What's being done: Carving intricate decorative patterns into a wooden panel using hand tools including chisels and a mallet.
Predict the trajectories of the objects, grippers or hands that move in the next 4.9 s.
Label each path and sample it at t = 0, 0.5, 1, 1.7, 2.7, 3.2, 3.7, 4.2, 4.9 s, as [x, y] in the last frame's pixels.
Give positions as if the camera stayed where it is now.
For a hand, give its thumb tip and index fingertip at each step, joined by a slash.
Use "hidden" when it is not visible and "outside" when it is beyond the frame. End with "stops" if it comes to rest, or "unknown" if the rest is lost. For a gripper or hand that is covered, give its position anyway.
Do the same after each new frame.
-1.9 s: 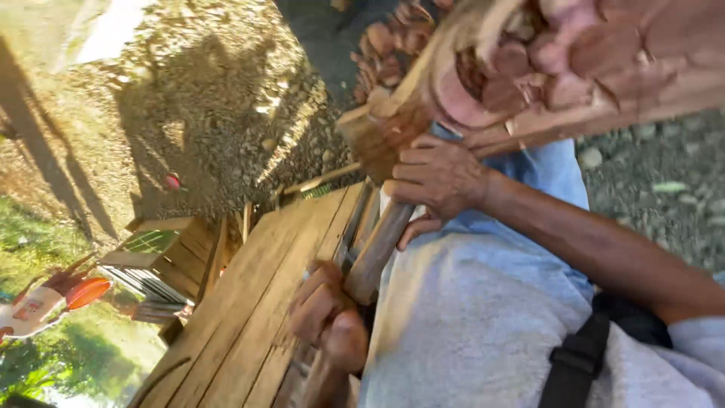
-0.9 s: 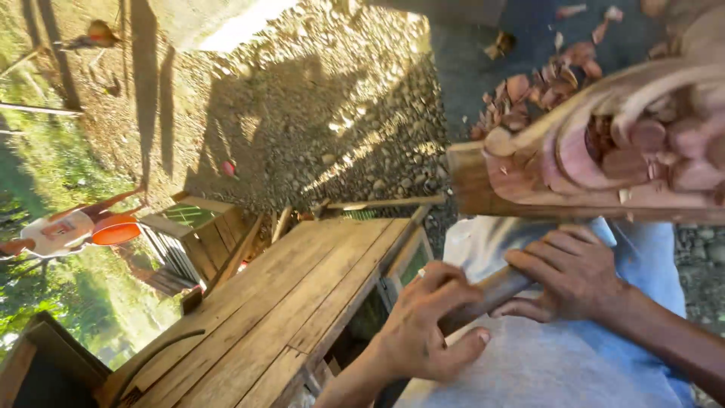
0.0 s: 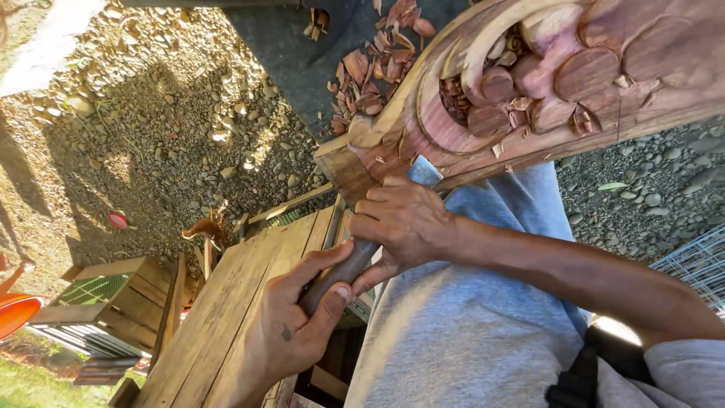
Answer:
wide chisel with light wooden handle: [365, 241] [368, 237] [364, 236] [408, 301] [374, 259] [406, 302] [352, 257] [359, 264] [406, 276]
left hand: [347, 288]/[347, 249] [348, 282]/[347, 244] [347, 281]/[343, 252] [371, 339]/[374, 294] [353, 353]/[379, 300] [358, 403]/[411, 336] [308, 350]/[353, 290] [323, 349]/[362, 301] [405, 373]/[416, 306]
right hand: [357, 294]/[370, 234] [356, 292]/[372, 229] [359, 291]/[367, 230] [395, 336]/[396, 266] [384, 309]/[377, 244] [411, 326]/[409, 272] [354, 308]/[362, 237] [368, 311]/[365, 243] [430, 311]/[406, 247]

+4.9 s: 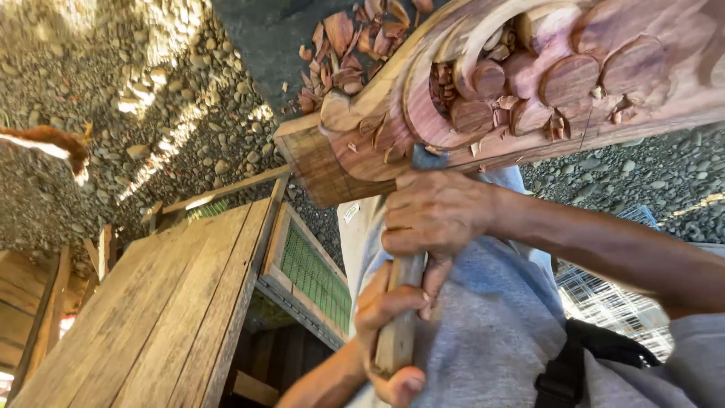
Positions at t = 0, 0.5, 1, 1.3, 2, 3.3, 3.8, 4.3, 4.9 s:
wide chisel with light wooden handle: [408, 263] [413, 291] [362, 249] [386, 253] [366, 251] [439, 312] [521, 257] [506, 268] [367, 245]
left hand: [410, 367]/[421, 295] [379, 406]/[420, 333] [338, 356]/[369, 285] [377, 357]/[396, 290] [343, 365]/[374, 287] [396, 395]/[428, 338] [452, 181]/[444, 146] [442, 265]/[444, 221] [317, 349]/[373, 258]
right hand: [427, 300]/[407, 232] [407, 340]/[414, 261] [367, 306]/[368, 226] [405, 302]/[387, 235] [373, 307]/[366, 229] [428, 336]/[428, 265] [493, 297]/[521, 233] [479, 307]/[501, 243] [370, 305]/[377, 226]

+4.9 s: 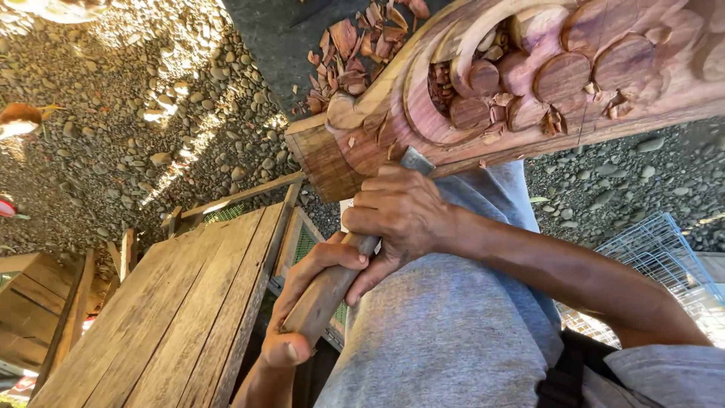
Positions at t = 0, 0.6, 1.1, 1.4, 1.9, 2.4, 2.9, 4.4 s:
wide chisel with light wooden handle: [355, 247] [364, 256] [385, 269] [399, 272] [491, 321] [521, 252] [693, 57] outside
left hand: [301, 341]/[361, 260] [316, 336]/[368, 261] [349, 356]/[391, 275] [380, 379]/[402, 280] outside/[427, 360] [442, 181]/[428, 149] [452, 178]/[441, 147] [457, 178]/[412, 146]
right hand: [362, 307]/[366, 230] [373, 307]/[369, 228] [402, 317]/[382, 242] [431, 312]/[400, 247] [470, 313]/[459, 278] [485, 304]/[519, 246] outside unknown

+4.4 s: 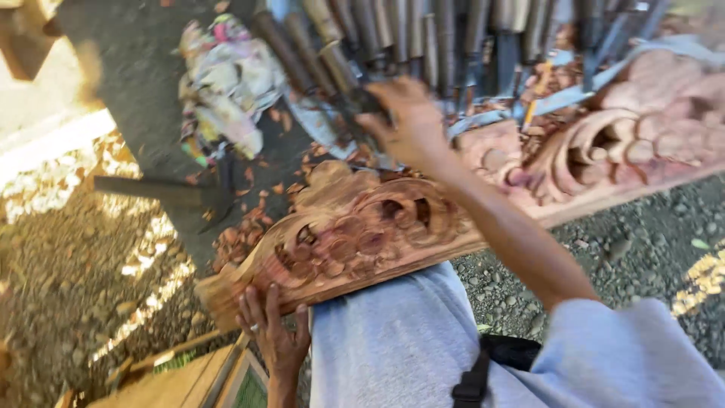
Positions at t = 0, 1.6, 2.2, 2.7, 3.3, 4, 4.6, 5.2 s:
wide chisel with light wooden handle: [356, 96] [329, 87] hidden hidden hidden hidden hidden hidden
narrow chisel with dark handle: hidden hidden hidden hidden [294, 360] [295, 354] [284, 356] [276, 347]
left hand: [302, 305]/[273, 287] [301, 307]/[265, 286] [317, 285]/[298, 269] [248, 314]/[266, 288] [308, 403]/[301, 379] [305, 392]/[303, 374] outside/[275, 396] outside
right hand: [365, 114]/[377, 80] [488, 40]/[496, 13] [462, 140]/[463, 125] unknown

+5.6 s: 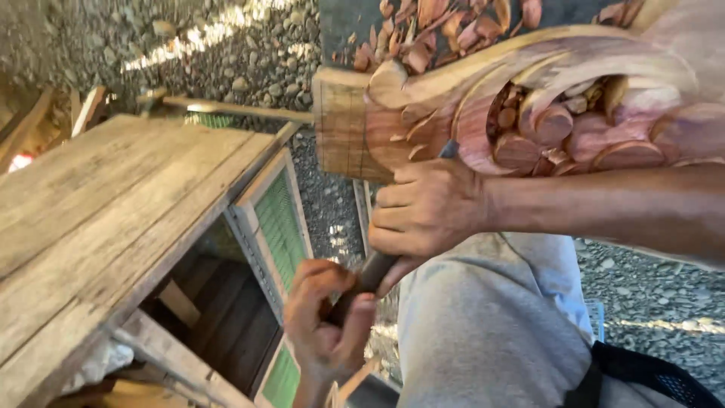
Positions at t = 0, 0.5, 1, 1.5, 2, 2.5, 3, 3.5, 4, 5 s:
narrow chisel with dark handle: [391, 240] [404, 247] [408, 240] [405, 234] [393, 204] [397, 222] [402, 216] [402, 207] [396, 218] [394, 276]
left hand: [366, 302]/[348, 292] [393, 305]/[390, 269] [396, 299]/[392, 269] [385, 290]/[385, 261] [355, 263]/[362, 239] [372, 281]/[374, 251] [372, 275]/[374, 245] [363, 262]/[370, 232] [320, 306]/[310, 298] [363, 338]/[370, 292]
right hand: [392, 296]/[402, 234] [421, 300]/[415, 237] [422, 293]/[418, 234] [423, 290]/[416, 225] [388, 270]/[403, 206] [409, 293]/[410, 222] [411, 280]/[417, 216] [403, 277]/[413, 209] [399, 266]/[419, 202] [383, 337]/[394, 266]

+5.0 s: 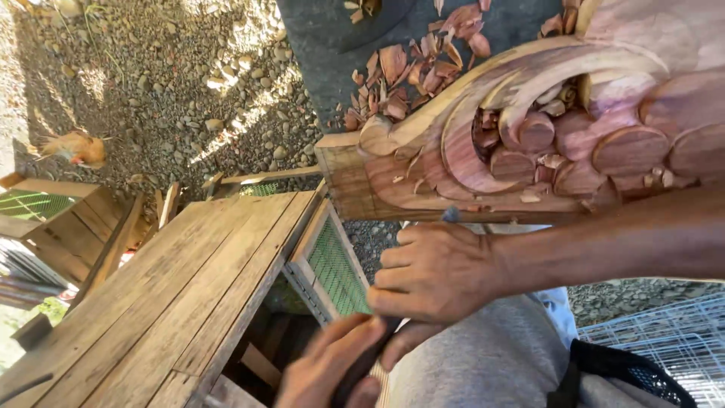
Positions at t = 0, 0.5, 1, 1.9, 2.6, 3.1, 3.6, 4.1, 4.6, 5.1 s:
narrow chisel with dark handle: [397, 306] [409, 276] [407, 268] [396, 278] [408, 255] [393, 215] [406, 255] [410, 262] [405, 250] [395, 186]
left hand: [376, 369]/[374, 325] [397, 330]/[394, 298] [390, 317]/[389, 292] [379, 331]/[375, 295] [391, 306]/[391, 274] [348, 263]/[364, 231] [383, 322]/[383, 286] [395, 312]/[392, 278] [387, 297]/[385, 269] [343, 216]/[367, 181]
right hand: [398, 365]/[395, 297] [425, 330]/[419, 267] [419, 326]/[419, 261] [403, 335]/[401, 276] [419, 310]/[423, 252] [381, 283]/[399, 224] [409, 320]/[410, 250] [433, 319]/[422, 254] [421, 306]/[417, 246] [376, 226]/[411, 183]

